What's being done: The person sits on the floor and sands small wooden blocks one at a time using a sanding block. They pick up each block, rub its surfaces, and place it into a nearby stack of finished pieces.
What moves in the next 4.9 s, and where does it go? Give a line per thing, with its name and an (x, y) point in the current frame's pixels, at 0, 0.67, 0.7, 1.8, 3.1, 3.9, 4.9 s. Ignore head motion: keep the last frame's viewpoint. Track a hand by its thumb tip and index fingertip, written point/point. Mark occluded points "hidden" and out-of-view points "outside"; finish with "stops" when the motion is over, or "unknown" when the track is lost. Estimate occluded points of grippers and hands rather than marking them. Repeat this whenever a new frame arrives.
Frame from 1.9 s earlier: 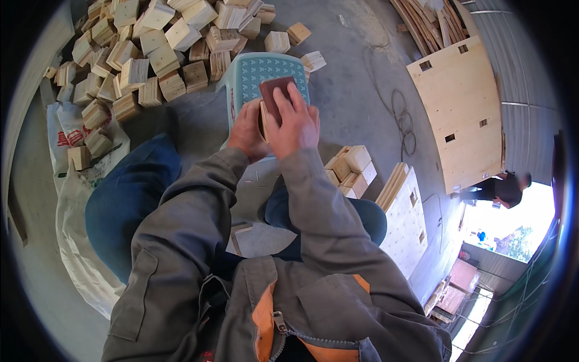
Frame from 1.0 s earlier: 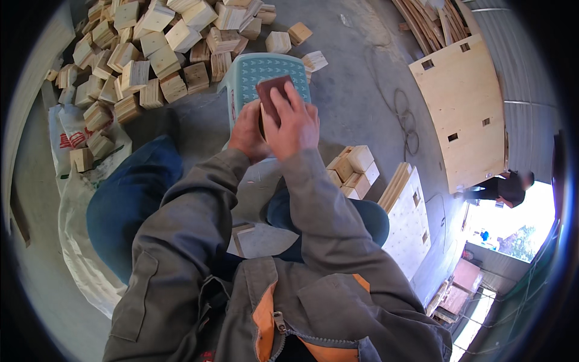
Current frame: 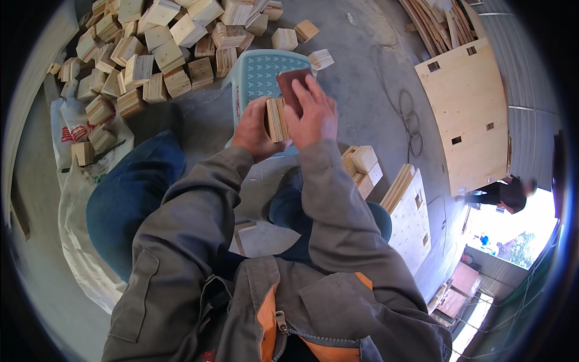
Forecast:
reddish-brown sanding block: (296, 91) (308, 146) (307, 142) (312, 122) (347, 157) (333, 156) (296, 112)
left hand: (286, 139)/(270, 98) (285, 135)/(270, 96) (285, 135)/(270, 96) (287, 137)/(271, 97) (283, 151)/(274, 104) (275, 136)/(272, 94) (281, 136)/(264, 95)
right hand: (289, 109)/(296, 83) (298, 165)/(308, 138) (298, 161)/(308, 134) (312, 123)/(317, 103) (350, 158)/(352, 141) (331, 160)/(337, 141) (287, 131)/(294, 104)

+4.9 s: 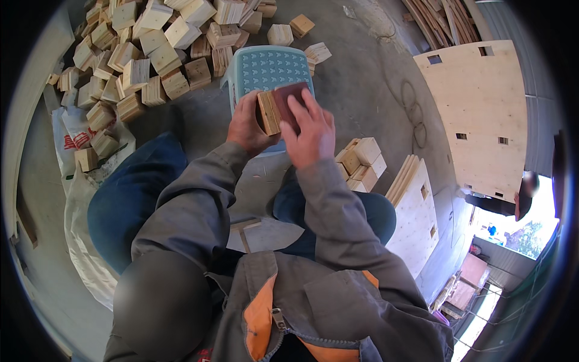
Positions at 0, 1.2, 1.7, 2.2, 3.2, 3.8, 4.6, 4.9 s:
reddish-brown sanding block: (293, 106) (287, 68) (289, 135) (273, 82) (298, 90) (295, 85) (283, 123) (272, 68)
right hand: (285, 126)/(291, 98) (278, 87)/(285, 61) (281, 158)/(283, 131) (264, 103)/(270, 76) (287, 111)/(294, 83) (287, 101)/(294, 75) (276, 145)/(278, 117) (267, 86)/(273, 61)

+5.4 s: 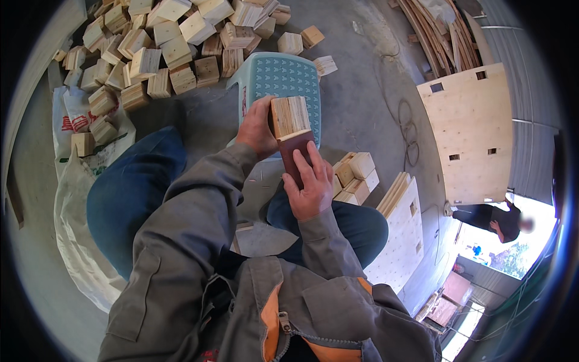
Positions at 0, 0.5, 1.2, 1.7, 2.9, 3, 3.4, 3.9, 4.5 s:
reddish-brown sanding block: (299, 157) (309, 71) (360, 149) (358, 146) (331, 89) (348, 90) (309, 136) (328, 108) (322, 155)
left hand: (293, 136)/(274, 98) (286, 141)/(274, 99) (285, 145)/(269, 98) (270, 145)/(281, 113) (285, 139)/(274, 97) (283, 139)/(273, 97) (282, 130)/(271, 94) (278, 138)/(276, 105) (277, 146)/(270, 97)
right hand: (288, 178)/(295, 153) (300, 80)/(311, 60) (354, 154)/(370, 137) (350, 153)/(368, 135) (311, 101)/(334, 81) (323, 100)/(350, 83) (292, 152)/(310, 130) (322, 112)/(334, 95) (326, 151)/(325, 140)

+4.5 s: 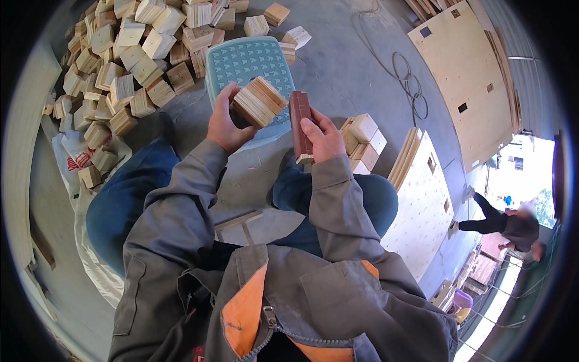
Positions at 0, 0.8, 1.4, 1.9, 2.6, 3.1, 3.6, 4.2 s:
reddish-brown sanding block: (301, 126) (309, 78) (293, 72) (279, 76) (285, 63) (302, 112) (255, 98) (266, 108)
layered plywood block: (260, 102) (264, 101) (265, 102) (261, 102) (267, 102) (241, 95) (166, 90) (221, 129)
left hand: (255, 128)/(233, 84) (269, 121)/(244, 87) (269, 121)/(245, 88) (268, 119)/(244, 87) (269, 119)/(247, 87) (252, 116)/(219, 83) (165, 100)/(147, 85) (210, 151)/(222, 102)
right hand: (302, 121)/(303, 110) (299, 90)/(309, 68) (281, 88)/(288, 64) (274, 93)/(279, 68) (282, 76)/(286, 52) (293, 118)/(311, 99) (242, 119)/(262, 91) (256, 163)/(269, 99)

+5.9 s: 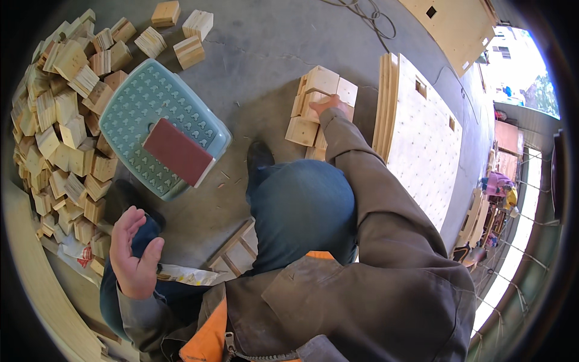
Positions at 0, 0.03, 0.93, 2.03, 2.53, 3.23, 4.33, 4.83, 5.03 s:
left hand: (157, 241)/(134, 209) (157, 240)/(135, 208) (168, 241)/(152, 207) (173, 240)/(159, 207) (177, 242)/(162, 208) (198, 245)/(183, 216) (81, 216)/(64, 207) (113, 187)/(101, 165) (114, 167)/(102, 147)
right hand: (312, 105)/(333, 98) (313, 105)/(334, 98) (319, 110)/(322, 90) (303, 116)/(303, 112) (297, 120)/(292, 107) (327, 100)/(326, 67) (190, 170)/(176, 115) (195, 177)/(175, 123) (203, 177)/(180, 122)

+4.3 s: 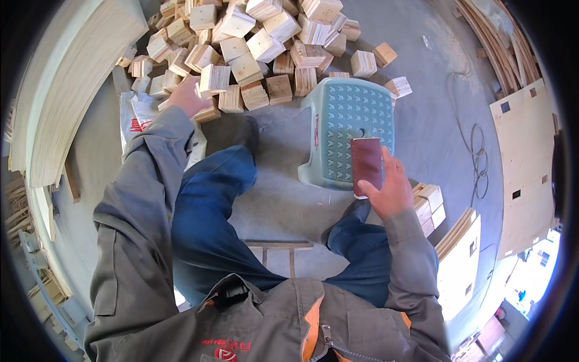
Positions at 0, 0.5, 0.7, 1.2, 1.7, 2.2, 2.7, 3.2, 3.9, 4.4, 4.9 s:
reddish-brown sanding block: (366, 167) (366, 167) (366, 167) (366, 167) (366, 167) (364, 160) (362, 155) (376, 157) (373, 167) (369, 116) (361, 174)
layered plywood block: (279, 89) (279, 89) (279, 89) (287, 86) (288, 115) (324, 148) (347, 157) (344, 154) (349, 158) (351, 157) (352, 154)
left hand: (206, 102)/(197, 77) (253, 118)/(260, 94) (268, 107)/(274, 85) (276, 94)/(281, 75) (276, 126)/(281, 95) (306, 146)/(287, 95) (330, 143)/(314, 130) (330, 171)/(317, 123) (348, 172)/(337, 131) (352, 174)/(341, 133) (353, 170)/(342, 132)
right hand: (363, 185)/(387, 148) (375, 195)/(397, 156) (381, 200)/(400, 160) (379, 205)/(404, 168) (374, 196)/(399, 158) (359, 186)/(384, 152) (354, 180)/(382, 149) (364, 179)/(393, 151) (358, 188)/(378, 159) (361, 132)/(373, 104) (348, 196)/(358, 169)

